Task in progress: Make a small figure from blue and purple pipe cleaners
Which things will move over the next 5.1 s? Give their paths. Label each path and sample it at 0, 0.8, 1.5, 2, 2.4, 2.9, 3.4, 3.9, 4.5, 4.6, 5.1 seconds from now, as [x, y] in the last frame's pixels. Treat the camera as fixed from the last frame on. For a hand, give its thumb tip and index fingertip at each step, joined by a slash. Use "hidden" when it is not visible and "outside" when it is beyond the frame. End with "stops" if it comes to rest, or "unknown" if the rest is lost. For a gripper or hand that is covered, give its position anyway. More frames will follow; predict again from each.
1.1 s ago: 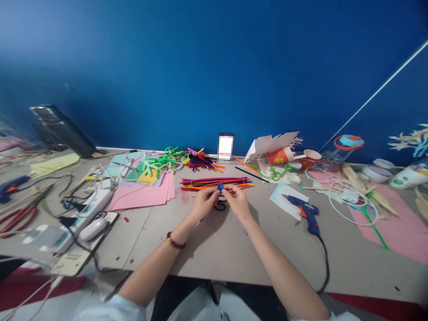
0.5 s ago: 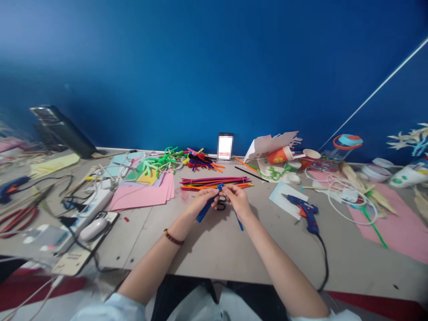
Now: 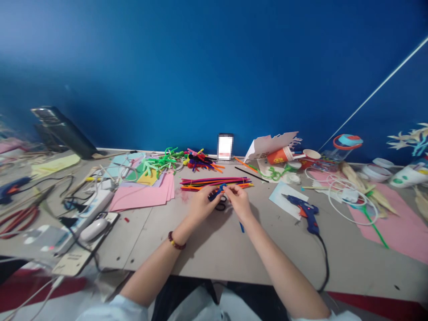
left hand: [221, 194]/[220, 189] [219, 190]/[218, 196] [218, 193]/[221, 192] [220, 191]/[220, 196] [221, 192]/[221, 194] [218, 191]/[220, 194] [219, 193]/[219, 197] [221, 194]/[221, 195] [221, 193]/[220, 198] [221, 194]/[220, 198] [222, 193]/[221, 194]

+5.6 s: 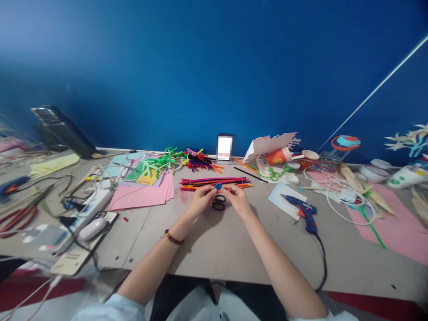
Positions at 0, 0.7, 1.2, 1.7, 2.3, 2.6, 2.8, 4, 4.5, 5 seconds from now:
left hand: [219, 190]/[217, 194] [218, 194]/[219, 198] [216, 191]/[218, 191] [218, 190]/[218, 196] [220, 190]/[218, 188] [219, 189]/[218, 188] [218, 189]/[218, 188] [216, 188]/[217, 195] [222, 193]/[220, 186] [220, 191]/[220, 188]

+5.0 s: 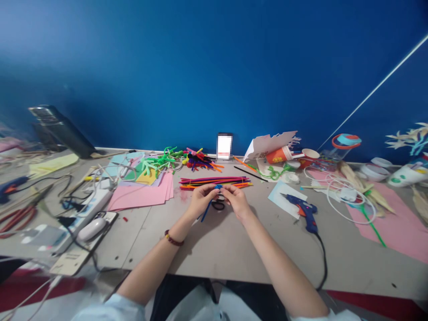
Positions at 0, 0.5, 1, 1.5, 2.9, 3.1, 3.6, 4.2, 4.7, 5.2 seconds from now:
left hand: [219, 190]/[219, 187] [221, 192]/[220, 187] [218, 190]/[217, 187] [217, 191]/[219, 193] [218, 194]/[217, 200] [221, 195]/[221, 196] [219, 191]/[220, 191] [219, 194]/[216, 199] [218, 192]/[220, 190] [219, 193]/[218, 200]

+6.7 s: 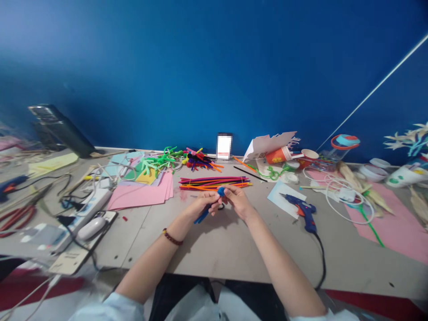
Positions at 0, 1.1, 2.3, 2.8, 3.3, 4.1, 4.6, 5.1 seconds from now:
left hand: [221, 196]/[221, 203] [218, 192]/[220, 184] [219, 192]/[217, 186] [217, 189]/[218, 184] [217, 190]/[216, 184] [217, 190]/[217, 185] [221, 194]/[220, 185] [219, 191]/[215, 181]

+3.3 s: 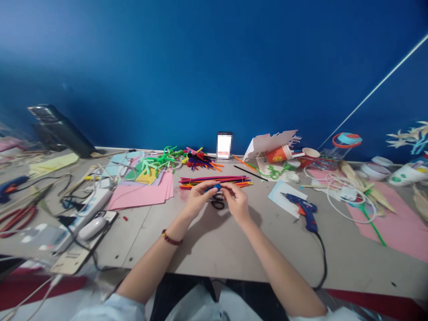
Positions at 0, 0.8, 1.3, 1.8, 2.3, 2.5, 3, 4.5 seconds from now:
right hand: [223, 189]/[220, 186] [223, 187]/[222, 189] [224, 186]/[219, 183] [222, 188]/[216, 184] [223, 188]/[216, 184] [223, 187]/[218, 182] [224, 187]/[221, 185] [289, 203]/[289, 201]

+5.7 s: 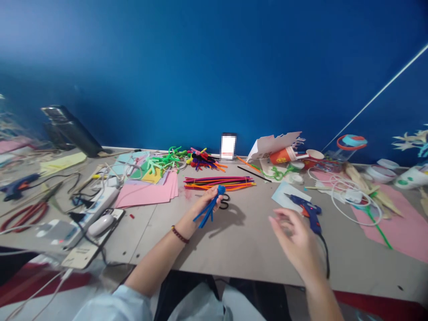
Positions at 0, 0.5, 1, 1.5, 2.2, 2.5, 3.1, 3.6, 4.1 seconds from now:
blue pipe cleaner figure: [218, 195] [224, 201] [225, 201] [226, 200] [227, 200] [227, 200] [224, 198] [226, 198] [230, 199]
left hand: [219, 189]/[220, 189] [225, 196]/[228, 195] [227, 198]/[229, 194] [227, 198]/[228, 194] [228, 197]/[229, 194] [228, 196]/[228, 194] [228, 194]/[224, 191] [232, 202]/[233, 196] [232, 202]/[233, 196]

